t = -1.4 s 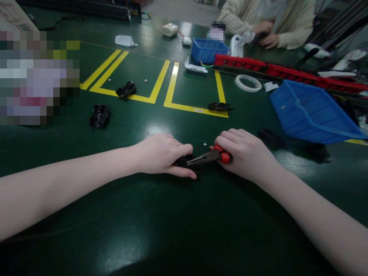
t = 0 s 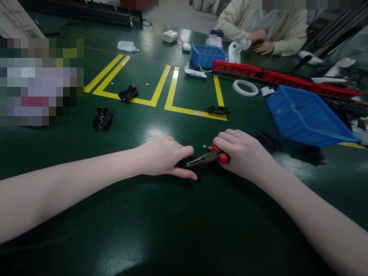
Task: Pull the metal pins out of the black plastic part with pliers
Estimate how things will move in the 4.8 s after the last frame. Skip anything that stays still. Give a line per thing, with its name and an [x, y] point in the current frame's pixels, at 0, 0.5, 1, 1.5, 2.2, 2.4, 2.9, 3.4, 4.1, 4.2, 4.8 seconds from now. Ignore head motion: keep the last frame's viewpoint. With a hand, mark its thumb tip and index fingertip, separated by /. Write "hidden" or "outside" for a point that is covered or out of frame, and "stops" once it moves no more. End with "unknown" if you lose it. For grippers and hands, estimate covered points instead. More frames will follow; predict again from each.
red-handled needle-nose pliers: [216, 156] [214, 155] [220, 149] [226, 138] [233, 138] [233, 139] [235, 140] [237, 159] [236, 158] [236, 155] [253, 143]
black plastic part with metal pins: [184, 163] [186, 161] [186, 157] [189, 160] [191, 155] [190, 153] [190, 145] [190, 149] [193, 147] [193, 146] [179, 117]
left hand: [195, 180]/[183, 158] [197, 177]/[186, 155] [195, 169]/[191, 150] [194, 170]/[197, 148] [188, 164]/[196, 146] [189, 159]/[193, 144] [188, 150]/[191, 137] [189, 158]/[197, 142] [187, 154]/[198, 147] [186, 153]/[197, 146] [180, 120]/[177, 111]
right hand: [219, 150]/[216, 152] [218, 151]/[216, 152] [217, 149]/[216, 143] [215, 142]/[222, 128] [233, 148]/[237, 130] [236, 150]/[240, 135] [236, 151]/[244, 134] [239, 171]/[244, 145] [240, 168]/[242, 146] [240, 164]/[242, 143] [216, 157]/[209, 148]

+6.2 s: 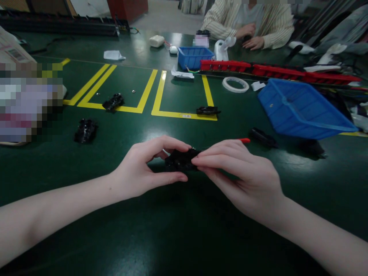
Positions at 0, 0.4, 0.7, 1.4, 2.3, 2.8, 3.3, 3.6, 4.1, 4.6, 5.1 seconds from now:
red-handled needle-nose pliers: [236, 143] [236, 143] [236, 143] [236, 143] [236, 143] [230, 150] [226, 154] [233, 152] [220, 160] [216, 161] [216, 161]
black plastic part with metal pins: [182, 159] [181, 162] [180, 163] [179, 161] [176, 162] [179, 153] [172, 151] [173, 151] [173, 157] stops
left hand: [183, 178]/[189, 150] [184, 179]/[189, 153] [186, 180]/[190, 155] [187, 178]/[188, 157] [185, 175]/[188, 157] [183, 166]/[182, 144] [176, 159]/[177, 146] [177, 159]/[179, 142] [177, 165]/[180, 152] stops
right hand: [203, 164]/[191, 165] [198, 169]/[189, 168] [196, 169]/[190, 168] [191, 169]/[184, 170] [193, 174]/[183, 170] [205, 166]/[200, 154] [229, 163]/[230, 135] [237, 159]/[241, 139] [221, 168]/[228, 145] [217, 168]/[224, 148] [218, 168]/[224, 148]

